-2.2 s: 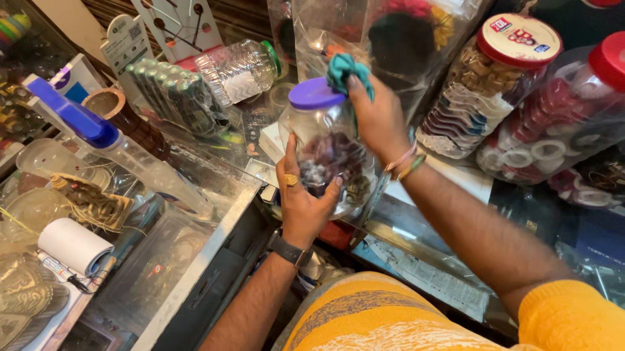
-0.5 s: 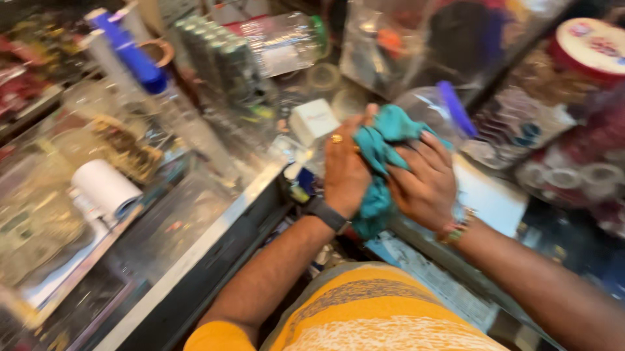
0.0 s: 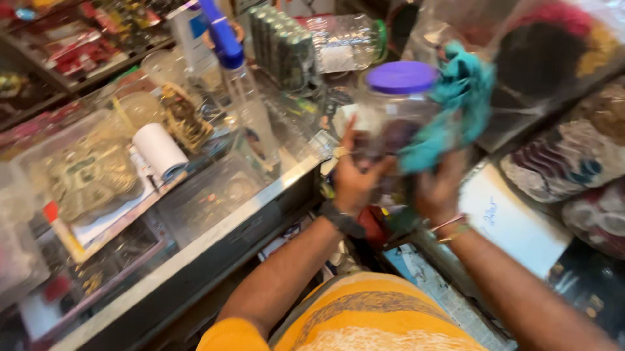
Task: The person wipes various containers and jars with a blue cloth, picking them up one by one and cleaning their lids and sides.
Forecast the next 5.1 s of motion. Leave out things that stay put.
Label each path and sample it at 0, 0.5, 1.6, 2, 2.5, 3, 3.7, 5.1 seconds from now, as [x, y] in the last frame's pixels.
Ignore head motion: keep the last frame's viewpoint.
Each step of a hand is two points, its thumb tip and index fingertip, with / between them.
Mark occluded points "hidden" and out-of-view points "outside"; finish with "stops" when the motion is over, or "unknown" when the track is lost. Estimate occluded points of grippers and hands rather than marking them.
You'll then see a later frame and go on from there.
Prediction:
teal blue cloth: [455, 102] [539, 167] [477, 160] [460, 170] [358, 185] [359, 198] [411, 246] [425, 277]
clear plastic jar for purple lid: [395, 132] [431, 136] [423, 125] stops
purple jar lid: [401, 77] [449, 99] [437, 84] stops
clear jar with red label: [340, 44] [340, 44] [358, 54] [327, 168] [332, 184] [318, 200] [359, 203] [394, 197]
green jar lid: [380, 41] [380, 41] outside [303, 111] [339, 142] [305, 145] [346, 133] [377, 152]
bunch of pink and multicolored hair ties: [393, 139] [417, 146] [416, 131] stops
left hand: [395, 158]/[354, 114] [411, 173]/[385, 108] [372, 78]/[331, 22] [276, 165]/[332, 150] [314, 191]/[346, 172] [309, 198]/[316, 172] [312, 192]/[337, 175] [389, 219]/[372, 169]
right hand: [421, 161]/[443, 128] [561, 177]/[546, 153] [431, 169]/[462, 120] [440, 183]/[465, 145] [357, 225]/[363, 182] [365, 202]/[367, 174] [408, 195]/[382, 173] [457, 197]/[406, 189]

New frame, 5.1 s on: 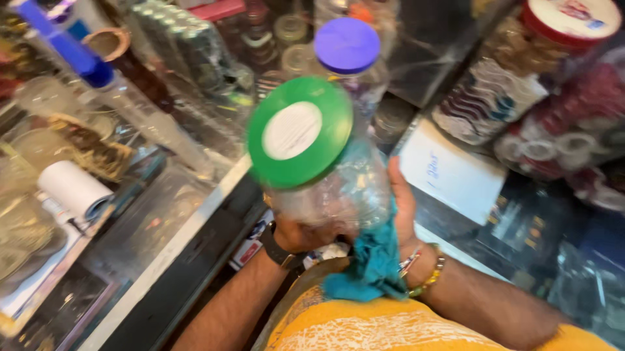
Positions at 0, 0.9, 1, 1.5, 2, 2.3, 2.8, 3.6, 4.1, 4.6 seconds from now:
teal blue cloth: [373, 249] [521, 205] [545, 210] stops
clear plastic jar for purple lid: [352, 86] [352, 86] [352, 86] [355, 89] [356, 85] [360, 81] [355, 78] [338, 64] stops
purple jar lid: [347, 45] [347, 45] [347, 45] [352, 52] [326, 29] [314, 63] [282, 55] [247, 107] stops
clear jar with red label: [327, 175] [465, 157] [465, 157] [465, 157] [465, 157] [465, 157] [465, 157] [465, 157] [496, 148] [453, 154]
green jar lid: [299, 132] [493, 129] [493, 129] [493, 129] [493, 129] [493, 129] [493, 129] [493, 129] [494, 115] [395, 134]
bunch of pink and multicolored hair ties: [341, 98] [341, 98] [343, 97] [350, 90] [356, 84] [360, 81] [354, 83] [332, 82] stops
left hand: [328, 199]/[304, 149] [441, 201]/[414, 111] [406, 156]/[375, 78] [375, 81]/[370, 19] [344, 13]/[312, 26] [282, 21]/[287, 54] [295, 26]/[271, 28] [510, 177]/[577, 110] [517, 145]/[529, 88] [419, 96]/[388, 131]
right hand: [389, 160]/[338, 163] [523, 202]/[536, 188] [493, 235]/[496, 216] [321, 117]/[413, 67] [334, 99]/[369, 35] [335, 93]/[365, 49] [335, 100]/[378, 47] [436, 183]/[564, 158] [461, 162]/[535, 112] [426, 183]/[444, 119]

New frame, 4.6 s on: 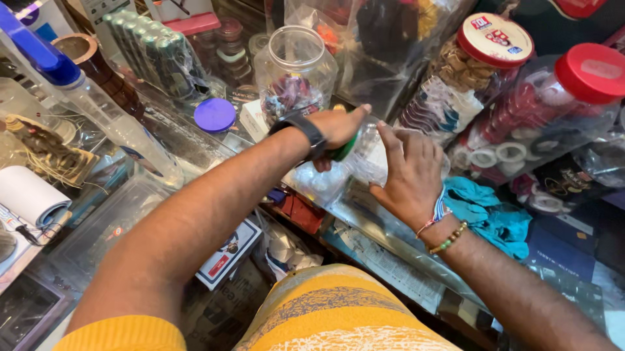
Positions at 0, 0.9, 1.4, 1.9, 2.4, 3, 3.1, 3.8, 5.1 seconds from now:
clear jar with red label: [391, 156] [278, 146] [254, 124] [272, 106] [240, 87] [261, 23] [253, 20] [209, 25] [252, 94]
green jar lid: [347, 141] [234, 177] [235, 153] [236, 138] [223, 121] [223, 74] [221, 74] [196, 99] [249, 159]
bunch of pink and multicolored hair ties: [292, 96] [292, 96] hidden hidden hidden outside outside [216, 73] [259, 120]
left hand: [364, 106]/[341, 139] [192, 176]/[237, 141] [191, 147]/[239, 114] [198, 136]/[233, 108] [174, 117]/[220, 81] [178, 57]/[220, 30] [176, 55]/[217, 27] [136, 64]/[174, 38] [205, 145]/[230, 116]
right hand: [372, 184]/[381, 125] [321, 197]/[316, 95] [292, 68]/[285, 67] [299, 61]/[290, 58] [339, 54]/[331, 52] outside outside [294, 61]/[297, 58] [305, 60]/[303, 54]

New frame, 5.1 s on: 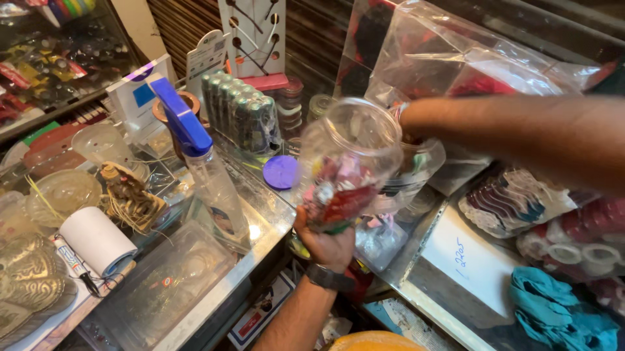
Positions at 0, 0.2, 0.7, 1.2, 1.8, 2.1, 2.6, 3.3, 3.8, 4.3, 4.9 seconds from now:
clear plastic jar for purple lid: [410, 171] [418, 161] [407, 157] [413, 145] [422, 167] [438, 174] stops
clear jar with red label: [347, 166] [344, 149] [338, 146] [342, 147] [337, 148] [348, 156] [360, 189] [433, 253] [501, 339] [531, 350] [476, 291]
green jar lid: [330, 224] [330, 211] [322, 208] [329, 210] [324, 209] [330, 213] [338, 233] [406, 238] [491, 280] [548, 300] [511, 264]
bunch of pink and multicolored hair ties: [337, 183] [333, 166] [324, 163] [326, 166] [324, 168] [329, 174] [337, 208] [416, 285] outside outside [496, 349]
bunch of green and dark hair ties: [400, 183] [410, 171] [405, 175] [424, 173] [457, 147] hidden hidden [501, 278] [562, 324] outside [535, 306]
left hand: [296, 207]/[320, 181] [291, 193]/[319, 166] [292, 191]/[312, 166] [297, 193]/[319, 168] [294, 192]/[311, 169] [299, 193]/[319, 174] [303, 206]/[325, 197] [426, 278]/[412, 194] [491, 309]/[522, 271] [541, 346]/[586, 308] [446, 333]/[437, 217]
right hand: [394, 138]/[389, 130] [397, 139]/[391, 130] [407, 145]/[399, 134] [409, 151]/[398, 140] [429, 125]/[411, 100] [444, 75]/[425, 57] [390, 160]/[386, 156] [411, 300]/[455, 214] [506, 344]/[476, 271] outside/[548, 302] [471, 336]/[510, 266]

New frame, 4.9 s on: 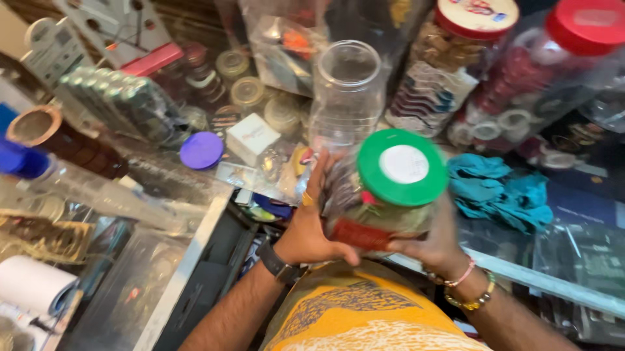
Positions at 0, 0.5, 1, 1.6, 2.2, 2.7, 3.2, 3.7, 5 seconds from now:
teal blue cloth: [498, 193] [481, 200] [515, 109] [573, 207] outside outside [607, 197] [518, 208] [560, 8]
clear jar with red label: [381, 205] [412, 184] [472, 195] [544, 227] [544, 207] [539, 209] [544, 194] [494, 166] outside
green jar lid: [402, 167] [416, 121] [470, 123] [572, 155] [561, 140] [577, 135] [578, 135] [524, 100] outside
bunch of pink and multicolored hair ties: [417, 246] [403, 229] [454, 239] [497, 269] [507, 247] [501, 239] [506, 220] [459, 192] outside
bunch of green and dark hair ties: [386, 213] [419, 158] hidden hidden [562, 176] [542, 183] [539, 170] [492, 153] outside
left hand: [354, 259]/[325, 152] [403, 197]/[380, 151] [451, 197]/[417, 150] [493, 250]/[492, 177] [508, 217]/[482, 159] [493, 222]/[499, 165] [482, 200]/[479, 171] [478, 198]/[434, 115] outside
right hand: [389, 246]/[414, 164] [485, 194]/[481, 181] [504, 128]/[525, 91] [607, 234]/outside [606, 227]/[615, 210] [562, 203]/[591, 182] [603, 199]/[567, 180] [492, 216]/[497, 195] outside

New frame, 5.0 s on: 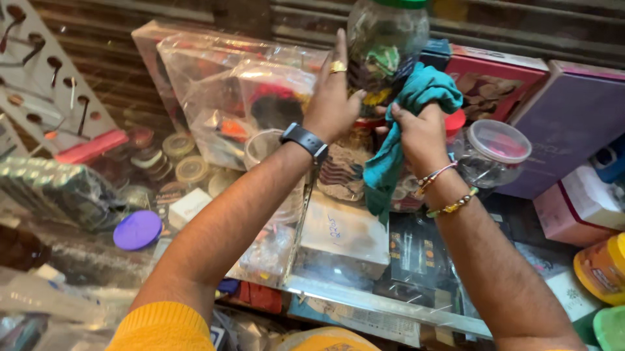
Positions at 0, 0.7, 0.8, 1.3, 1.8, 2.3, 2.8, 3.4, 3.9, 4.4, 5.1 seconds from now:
teal blue cloth: [410, 117] [251, 283] [207, 292] [169, 273] [155, 283] [185, 333] outside outside outside [167, 318] [281, 207]
clear plastic jar for purple lid: [273, 171] [273, 171] [273, 171] [256, 177] [202, 204] [89, 227] [96, 231] stops
purple jar lid: [138, 230] [138, 230] [138, 230] [146, 191] [173, 174] [43, 195] hidden hidden hidden [43, 198] [43, 198]
clear jar with red label: [384, 54] [353, 99] stops
purple-lidded jar of bands: hidden hidden hidden hidden hidden hidden hidden hidden outside outside [311, 276]
left hand: [362, 92]/[335, 28] [192, 240]/[191, 257] [164, 230]/[125, 240] [160, 206]/[121, 195] [174, 212]/[159, 172] [179, 280]/[137, 278] outside outside outside outside [280, 249]/[275, 235]
right hand: [394, 104]/[397, 92] [303, 235]/[301, 210] [291, 214]/[314, 164] [257, 211]/[274, 151] [201, 233]/[193, 168] [87, 272]/[99, 196] [169, 340]/outside outside outside outside/[154, 310] [288, 214]/[279, 174]

